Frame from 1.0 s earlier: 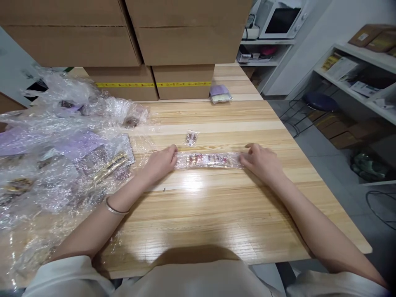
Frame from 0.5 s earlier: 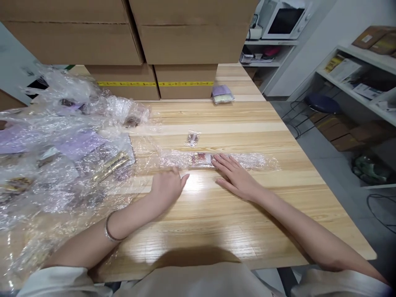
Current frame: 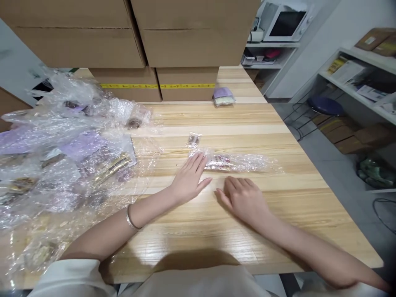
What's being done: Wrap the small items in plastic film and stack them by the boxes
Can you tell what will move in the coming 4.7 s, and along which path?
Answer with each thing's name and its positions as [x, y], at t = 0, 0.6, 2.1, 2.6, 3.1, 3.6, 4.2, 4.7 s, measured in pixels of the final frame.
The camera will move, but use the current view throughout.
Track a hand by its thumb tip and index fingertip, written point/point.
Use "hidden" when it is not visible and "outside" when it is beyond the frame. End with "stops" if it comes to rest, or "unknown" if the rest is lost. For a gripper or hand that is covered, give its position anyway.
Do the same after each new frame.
film-wrapped bundle of sachets: [215, 163] [212, 165] [221, 93] stops
clear plastic film sheet: hidden hidden hidden [125, 118] [167, 157] [226, 169] [215, 161] [238, 171]
small packet of dark brown pieces: [134, 123] [134, 123] [134, 123] [134, 123] [134, 123] [134, 123] [134, 123] [164, 140]
left hand: [212, 180]/[208, 158] [211, 185]/[216, 169] [174, 144]/[176, 137] [162, 137]/[166, 132] [217, 190]/[236, 192] [209, 181]/[211, 163] [185, 152]/[192, 155] [164, 146]/[165, 133]
right hand: [218, 187]/[225, 180] [225, 172]/[220, 153] [221, 104]/[229, 97] [207, 147]/[206, 135] [195, 166]/[189, 158] [231, 134]/[232, 139] [233, 145]/[235, 145] [248, 149]/[247, 145]

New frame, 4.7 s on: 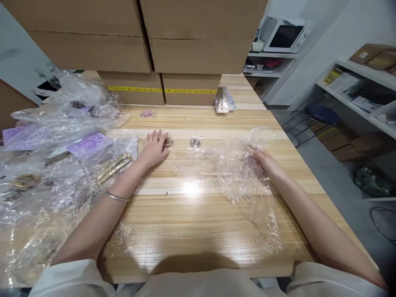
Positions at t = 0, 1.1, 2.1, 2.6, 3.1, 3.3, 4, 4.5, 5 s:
clear plastic film sheet: [238, 175] [233, 174] [211, 154] [210, 154] [210, 158] [210, 158] [212, 154] [210, 150] [205, 152]
small packet of dark brown pieces: [167, 142] [184, 131] [190, 149] [192, 156] [209, 160] stops
small clear packet of reddish pieces: [196, 143] [196, 143] [196, 143] [196, 143] [196, 143] [196, 143] [196, 143] [196, 143] [197, 158]
left hand: [166, 147]/[168, 135] [190, 136]/[187, 126] unknown
right hand: [248, 154]/[247, 150] [249, 151]/[257, 159] [226, 163]/[227, 145] [209, 192]/[202, 177] [234, 194]/[222, 194] [238, 191]/[226, 191] [266, 170]/[260, 171] [252, 146]/[251, 145] [212, 171]/[210, 151]

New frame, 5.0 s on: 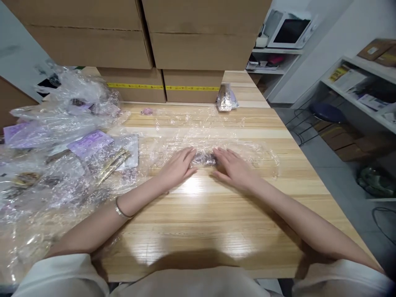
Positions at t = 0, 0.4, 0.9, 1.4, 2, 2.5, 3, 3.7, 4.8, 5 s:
clear plastic film sheet: [207, 152] [206, 153] [206, 146] [211, 152] [209, 153] [212, 167] [209, 167] [216, 164] [221, 158] [217, 161]
small packet of dark brown pieces: [209, 158] [211, 158] [213, 153] [217, 154] [216, 159] [216, 170] [222, 168] hidden hidden hidden
left hand: [197, 170]/[198, 154] [176, 162]/[187, 154] [170, 154]/[172, 155] [170, 152]/[169, 148] [177, 160]/[182, 163] [185, 169]/[191, 162] unknown
right hand: [214, 171]/[212, 151] [229, 164]/[221, 153] [251, 156]/[241, 157] unknown

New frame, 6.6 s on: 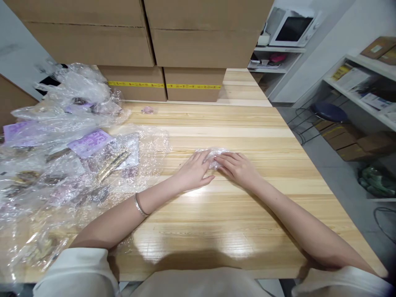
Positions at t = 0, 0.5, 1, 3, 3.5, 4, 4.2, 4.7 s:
clear plastic film sheet: [215, 158] [213, 161] [234, 106] [228, 102] stops
clear plastic film sheet: [144, 158] [144, 158] [144, 158] [211, 156] [210, 151] [208, 164] [206, 178] [203, 178]
left hand: [213, 176]/[215, 157] [208, 161]/[209, 160] [197, 149]/[198, 148] [159, 114]/[162, 116] [196, 157]/[185, 174] [169, 167]/[164, 175] [155, 191]/[147, 197] [195, 174]/[190, 154]
right hand: [219, 166]/[213, 159] [219, 180]/[213, 161] [237, 102]/[238, 104] [249, 136]/[257, 116] [205, 200]/[204, 176] [245, 197]/[251, 208] [250, 184]/[258, 194] [208, 164]/[205, 146]

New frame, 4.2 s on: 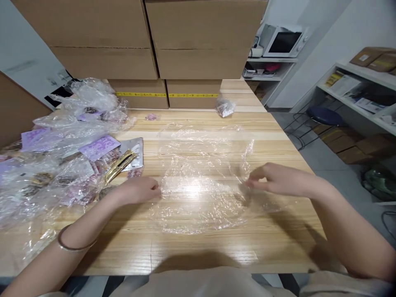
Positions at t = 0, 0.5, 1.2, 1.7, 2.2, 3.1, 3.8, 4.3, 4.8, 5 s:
silver pouch of pale green powder: [132, 153] [132, 153] [132, 153] [131, 152] [160, 146] [129, 134] [200, 159] [208, 174] stops
gold stick sachets: [121, 166] [121, 166] hidden hidden [159, 160] [122, 137] [169, 145] [221, 167] [216, 173] [208, 171]
left hand: [159, 191]/[151, 196] [195, 175]/[191, 157] [147, 130]/[144, 126] [152, 163]/[143, 153] [162, 166]/[159, 146] [113, 142]/[119, 138] [186, 150]/[184, 155] [217, 175]/[219, 162] [214, 187]/[219, 168] [191, 199]/[196, 191]
right hand: [246, 182]/[255, 192] [208, 166]/[205, 149] [223, 159]/[220, 146] stops

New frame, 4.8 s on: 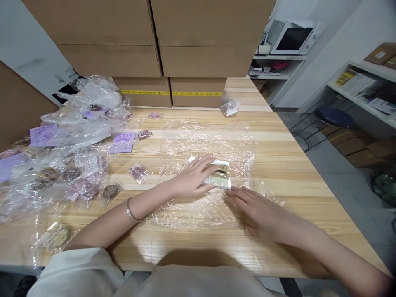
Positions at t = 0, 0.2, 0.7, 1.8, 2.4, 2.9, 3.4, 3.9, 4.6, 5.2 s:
clear plastic film sheet: [207, 173] [207, 173] [210, 167] [208, 155] [209, 151] [213, 157] [212, 161] [211, 157] [211, 155] [211, 160]
silver pouch of pale green powder: [210, 173] [210, 172] [210, 172] [208, 171] [210, 163] [215, 165] [210, 170] [211, 166] [214, 156] [214, 159]
gold stick sachets: [218, 172] [210, 170] [210, 170] [209, 167] hidden hidden hidden hidden [214, 158] [213, 166]
left hand: [216, 186]/[221, 168] [193, 197]/[198, 190] [189, 220]/[188, 198] [198, 185]/[207, 165] [176, 163]/[182, 165] [172, 159]/[170, 167] [183, 167]/[183, 156] [175, 164]/[182, 162] [173, 154]/[166, 161] [171, 157]/[158, 164]
right hand: [252, 223]/[225, 202] [257, 233]/[229, 206] [247, 169]/[244, 172] [218, 186]/[209, 164] [243, 169]/[231, 166] [251, 166]/[241, 170] [255, 160]/[256, 147] [241, 175]/[226, 165] [250, 157]/[243, 163] [249, 162]/[245, 169]

